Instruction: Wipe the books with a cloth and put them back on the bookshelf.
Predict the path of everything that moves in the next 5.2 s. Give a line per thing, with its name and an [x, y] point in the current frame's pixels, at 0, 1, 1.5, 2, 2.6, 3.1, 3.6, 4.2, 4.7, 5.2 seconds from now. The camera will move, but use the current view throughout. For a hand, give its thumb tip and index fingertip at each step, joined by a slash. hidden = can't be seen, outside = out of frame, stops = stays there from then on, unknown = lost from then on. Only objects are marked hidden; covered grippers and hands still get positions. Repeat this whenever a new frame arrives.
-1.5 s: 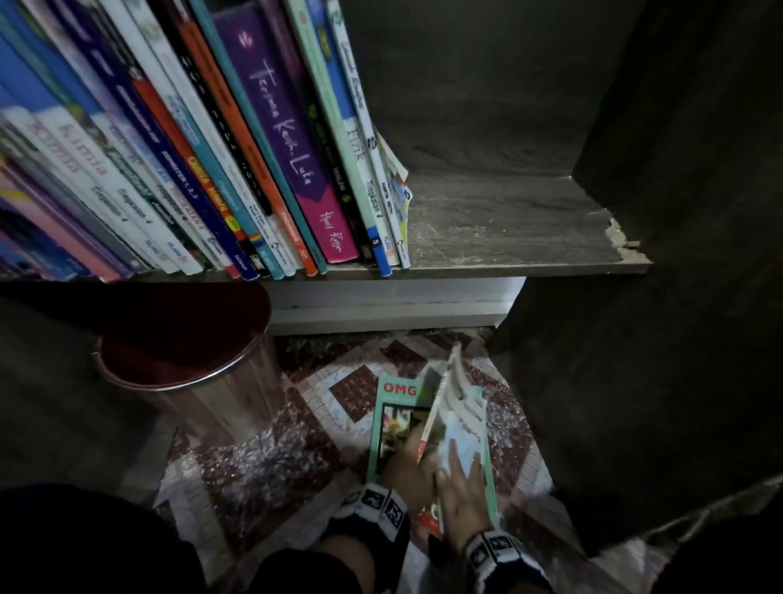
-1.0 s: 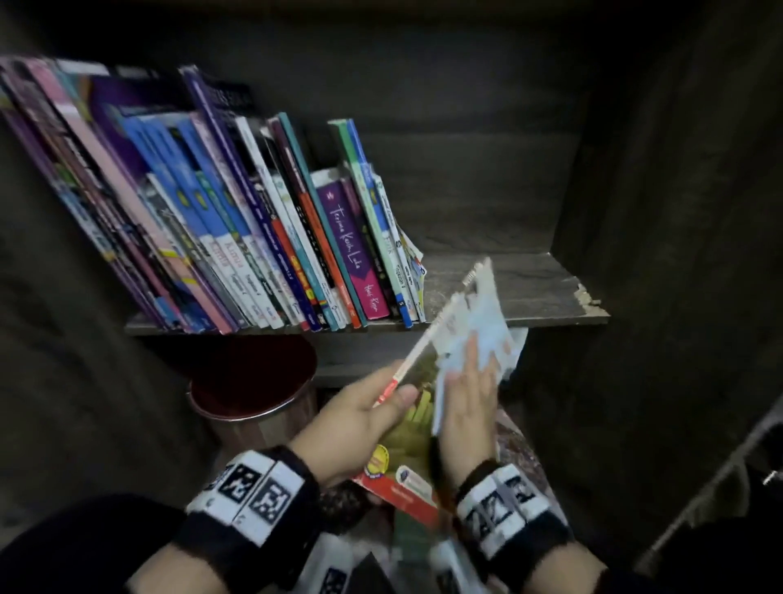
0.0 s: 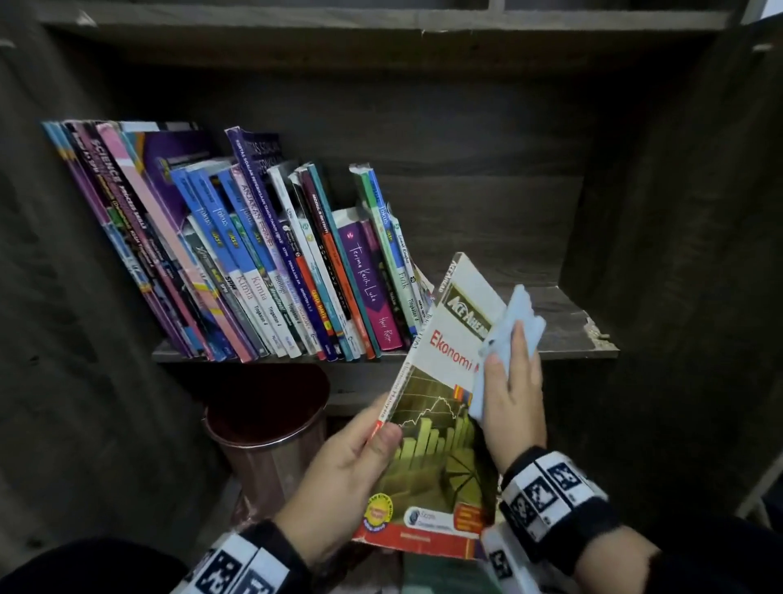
olive Ekonomi Malaysia textbook: [438, 410] [447, 353] [430, 352] [388, 376] [419, 413] [422, 399] [451, 428] [564, 294] [470, 244] [425, 270]
light blue cloth: [508, 340] [452, 437] [557, 381] [465, 389] [407, 384] [399, 399] [556, 327] [612, 402] [490, 288] [467, 319]
left hand: [402, 426]/[408, 387] [428, 453]/[431, 392] [360, 383]/[361, 373] [347, 383]/[353, 355] [375, 399]/[396, 376] [368, 389]/[391, 369] [405, 405]/[421, 392] [404, 338]/[403, 323] [419, 328]/[401, 341] [422, 329]/[403, 343]
right hand: [486, 350]/[506, 311] [413, 438]/[422, 372] [504, 376]/[498, 320] [422, 427]/[454, 363] [377, 444]/[383, 377] [368, 463]/[373, 395] [521, 326]/[558, 305] [568, 341]/[567, 317] [464, 269]/[478, 253] [471, 273]/[470, 283]

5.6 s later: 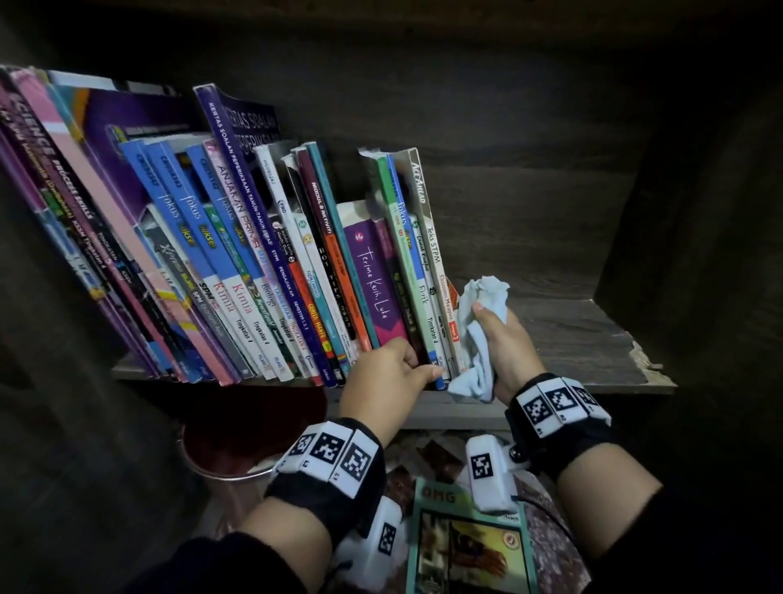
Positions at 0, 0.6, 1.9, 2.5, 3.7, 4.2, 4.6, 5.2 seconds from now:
olive Ekonomi Malaysia textbook: [438, 267] [437, 272] [442, 189] stops
light blue cloth: [477, 337] [488, 326] [516, 520] [518, 574] [410, 494] [477, 395] [401, 430] [418, 514]
mint green OMG book: [471, 551] [471, 551] [471, 551] [467, 569] [470, 414] [445, 499] [455, 448] [436, 393]
left hand: [442, 363]/[418, 369] [448, 362]/[423, 375] [399, 470]/[390, 482] [433, 579]/[415, 567] [376, 434]/[396, 415] [396, 503]/[409, 459] [363, 480]/[387, 429] [344, 549]/[368, 418]
right hand: [474, 305]/[469, 303] [495, 276]/[498, 293] [496, 486]/[497, 489] [497, 586]/[525, 565] [391, 570]/[390, 479] [454, 420]/[465, 353] [380, 498]/[381, 415] [358, 541]/[424, 429]

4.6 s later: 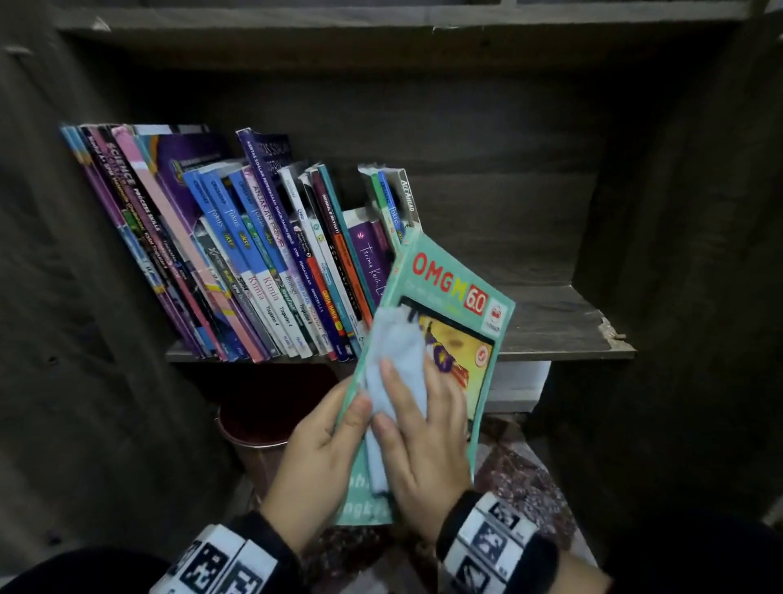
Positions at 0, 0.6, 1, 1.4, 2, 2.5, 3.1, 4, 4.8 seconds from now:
light blue cloth: [394, 367] [402, 429] [464, 427] hidden [493, 412] [501, 354] [407, 409] [601, 527] [527, 231]
mint green OMG book: [431, 374] [406, 321] [433, 328] [408, 321] [426, 363] [438, 431] [420, 369] [478, 351] [487, 190]
left hand: [368, 400]/[384, 369] [354, 406]/[369, 352] [345, 390]/[386, 351] [342, 355]/[348, 372] [373, 381]/[383, 362] [410, 422]/[427, 411] [373, 391]/[399, 375] [378, 359]/[396, 354] [407, 271]/[397, 258]
right hand: [380, 413]/[379, 358] [365, 435]/[411, 367] [399, 409]/[432, 339] [475, 404]/[477, 311] [418, 443]/[440, 371] [457, 371]/[480, 321] [386, 479]/[384, 409] [548, 462]/[501, 422] [497, 270]/[513, 246]

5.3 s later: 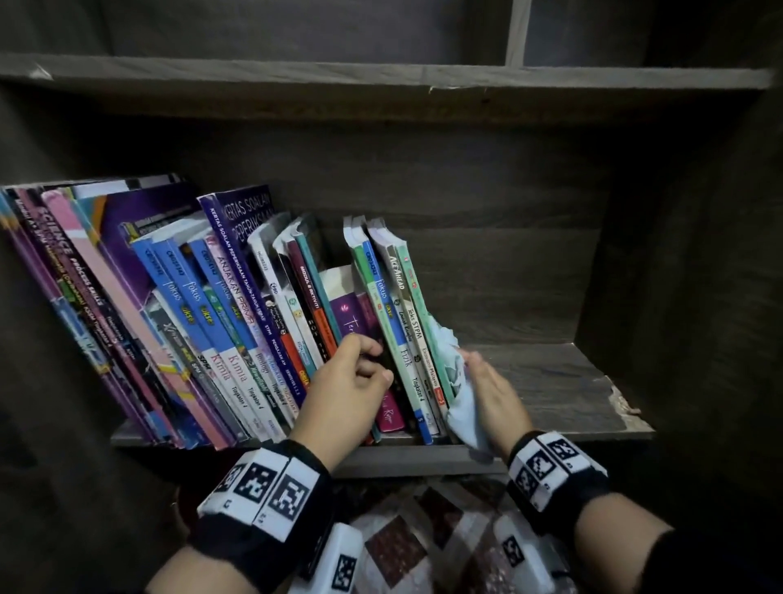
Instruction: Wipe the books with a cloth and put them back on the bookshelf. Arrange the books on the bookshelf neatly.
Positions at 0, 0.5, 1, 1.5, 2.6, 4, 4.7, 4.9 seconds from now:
olive Ekonomi Malaysia textbook: [418, 337] [418, 337] [418, 337] [418, 337] [419, 335] [411, 351] stops
light blue cloth: [458, 386] [440, 343] [514, 339] [569, 434] stops
left hand: [389, 363]/[387, 349] [399, 374]/[394, 354] [399, 382]/[395, 355] [395, 381]/[397, 353] [396, 336]/[397, 287] [364, 322]/[363, 275] [358, 308]/[359, 288] [359, 323]/[357, 277]
right hand: [462, 354]/[447, 348] [433, 338]/[441, 341] [507, 326]/[507, 310] [479, 343]/[482, 338] [414, 386]/[417, 332] [390, 332]/[397, 255] [427, 370]/[432, 324] [427, 373]/[425, 334]

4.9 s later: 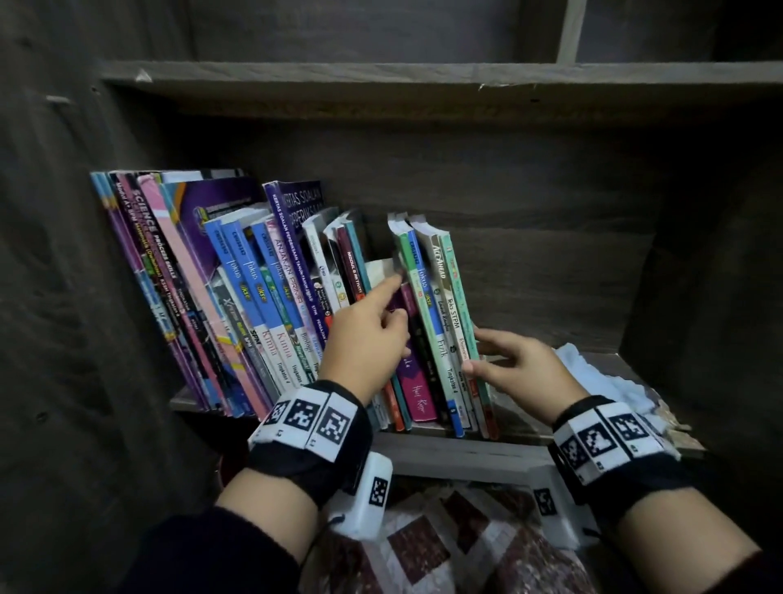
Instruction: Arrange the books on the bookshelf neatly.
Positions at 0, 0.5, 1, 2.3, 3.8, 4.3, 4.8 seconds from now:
olive Ekonomi Malaysia textbook: [456, 328] [456, 328] [456, 328] [456, 328] [452, 317] stops
dark Cerita Hantu Thailand book: [426, 355] [423, 351] [419, 364] [501, 369] [545, 386] stops
purple Terima Kasih Luka book: [410, 367] [410, 367] [410, 367] [410, 367] [411, 355] [400, 324] [407, 347]
left hand: [398, 309]/[399, 266] [428, 308]/[414, 297] [435, 347]/[420, 365] [459, 353]/[458, 331] [405, 318]/[396, 261] [413, 312]/[407, 285] [421, 311]/[402, 283]
right hand: [461, 364]/[461, 327] [432, 370]/[444, 320] [481, 324]/[455, 346] [584, 394]/[545, 350] [433, 379]/[455, 347] [427, 398]/[452, 338] [437, 415]/[447, 386]

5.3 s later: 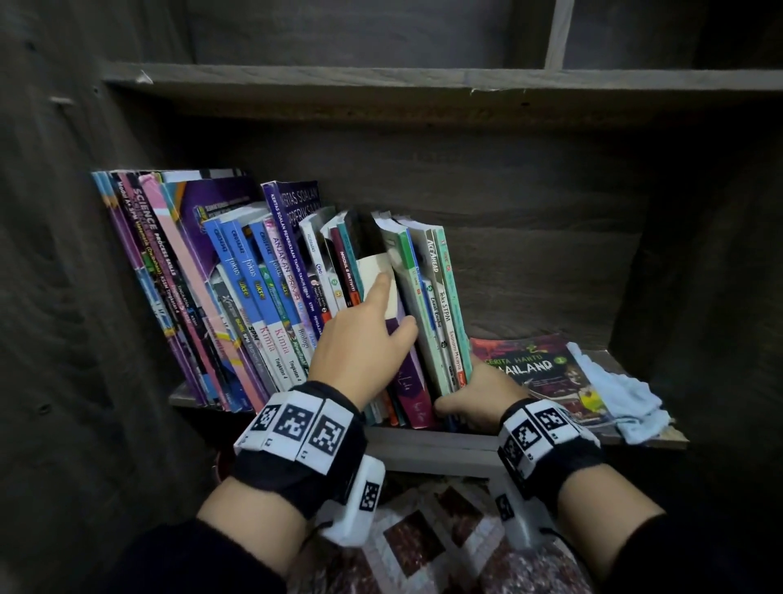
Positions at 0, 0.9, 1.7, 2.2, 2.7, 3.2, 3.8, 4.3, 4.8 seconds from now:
olive Ekonomi Malaysia textbook: [445, 312] [420, 259] [403, 314] stops
mint green OMG book: [459, 315] [436, 297] [425, 322] [425, 322] [422, 322] [418, 318] [416, 308] stops
purple Terima Kasih Luka book: [401, 349] [329, 292] [532, 340] [513, 368] stops
thin white-spined book: [321, 296] [321, 296] [321, 296] [321, 296] [321, 296] [321, 296] [341, 340] [329, 323] [340, 361]
left hand: [409, 310]/[387, 258] [273, 247]/[262, 180] [411, 292]/[415, 276] [356, 325]/[348, 349] [366, 352]/[342, 366] [356, 323]/[331, 320] [345, 288]/[334, 285] [344, 294]/[331, 285] [337, 342]/[340, 336]
right hand: [435, 407]/[441, 360] [408, 408]/[415, 363] [570, 339]/[553, 344] [545, 357]/[558, 362] [438, 312]/[410, 334] [427, 297]/[400, 310] [366, 365]/[408, 288] [371, 381]/[407, 298] [389, 407]/[414, 320]

